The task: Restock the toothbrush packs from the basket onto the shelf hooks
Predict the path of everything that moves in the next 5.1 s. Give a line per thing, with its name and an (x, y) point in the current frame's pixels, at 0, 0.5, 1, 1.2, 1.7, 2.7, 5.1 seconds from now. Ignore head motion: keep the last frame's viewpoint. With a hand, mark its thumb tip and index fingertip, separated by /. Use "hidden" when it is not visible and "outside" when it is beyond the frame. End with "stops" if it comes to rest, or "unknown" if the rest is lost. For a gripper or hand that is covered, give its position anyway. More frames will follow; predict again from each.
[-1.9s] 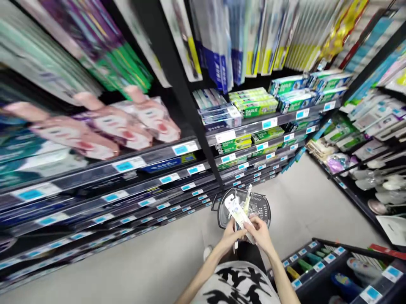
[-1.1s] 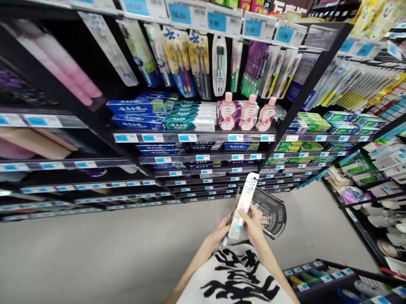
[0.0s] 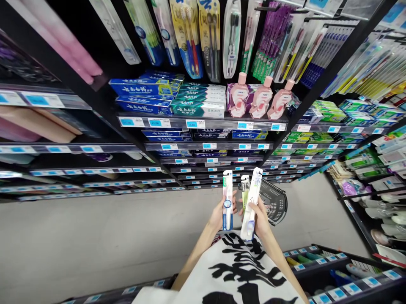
white toothbrush pack: (252, 204) (249, 206) (235, 212) (233, 211) (249, 202) (250, 203) outside
green and blue toothbrush pack: (244, 196) (241, 197) (230, 199) (227, 199) (218, 211) (219, 213) hidden
white and blue toothbrush pack: (228, 200) (226, 203) (222, 202) (218, 199) (204, 199) (205, 200) hidden
left hand: (228, 195)/(236, 190) (226, 198)/(231, 195) (232, 204)/(230, 202) (229, 202)/(227, 202) (218, 199)/(213, 200) (218, 201)/(214, 202) unknown
right hand: (249, 203)/(248, 193) (246, 205)/(246, 197) (232, 213)/(233, 205) (230, 212)/(229, 203) (246, 203)/(246, 198) (250, 198)/(243, 195) outside

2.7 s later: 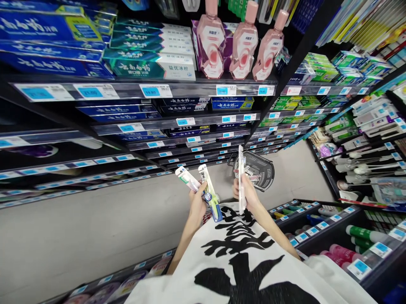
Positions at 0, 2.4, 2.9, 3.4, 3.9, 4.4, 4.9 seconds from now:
white toothbrush pack: (241, 179) hidden outside outside outside stops
green and blue toothbrush pack: (210, 193) hidden hidden (25, 165) (19, 137) outside outside
white and blue toothbrush pack: (192, 183) hidden hidden outside outside outside (21, 155)

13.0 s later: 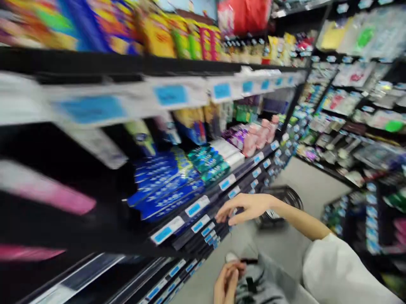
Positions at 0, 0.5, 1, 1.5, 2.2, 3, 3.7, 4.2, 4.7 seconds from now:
white toothbrush pack: hidden hidden hidden hidden hidden (264, 209) (270, 204) (292, 190) (298, 187)
green and blue toothbrush pack: hidden hidden hidden hidden hidden (273, 203) (277, 203) (294, 189) (321, 181)
pair of white and green toothbrush packs: hidden hidden hidden hidden (265, 203) (262, 205) (269, 200) (299, 186) (310, 186)
right hand: (228, 222)/(214, 216) (304, 262)/(300, 254) (315, 219)/(311, 216) (306, 198)/(305, 198) (277, 207)/(277, 207) (272, 205)/(270, 203) (280, 204)/(278, 205) (297, 190)/(296, 188) (311, 171)/(310, 175)

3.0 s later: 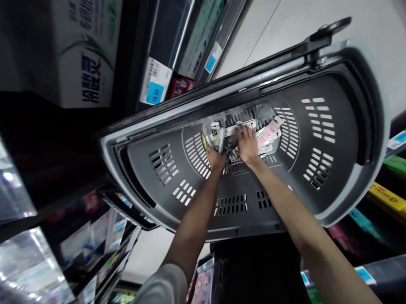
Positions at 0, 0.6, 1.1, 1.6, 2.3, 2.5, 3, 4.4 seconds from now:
white toothbrush pack: (221, 140) (225, 152) hidden hidden hidden hidden hidden hidden
green and blue toothbrush pack: (244, 128) (255, 140) hidden hidden hidden hidden hidden hidden
pair of white and green toothbrush packs: (211, 137) (209, 158) hidden hidden hidden hidden hidden hidden
left hand: (224, 153)/(209, 144) (225, 175)/(216, 159) unknown
right hand: (239, 140)/(235, 131) (262, 146)/(258, 143) unknown

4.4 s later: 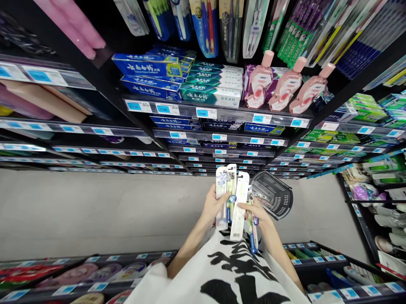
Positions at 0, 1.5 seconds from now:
left hand: (230, 191)/(226, 186) (228, 198)/(230, 194)

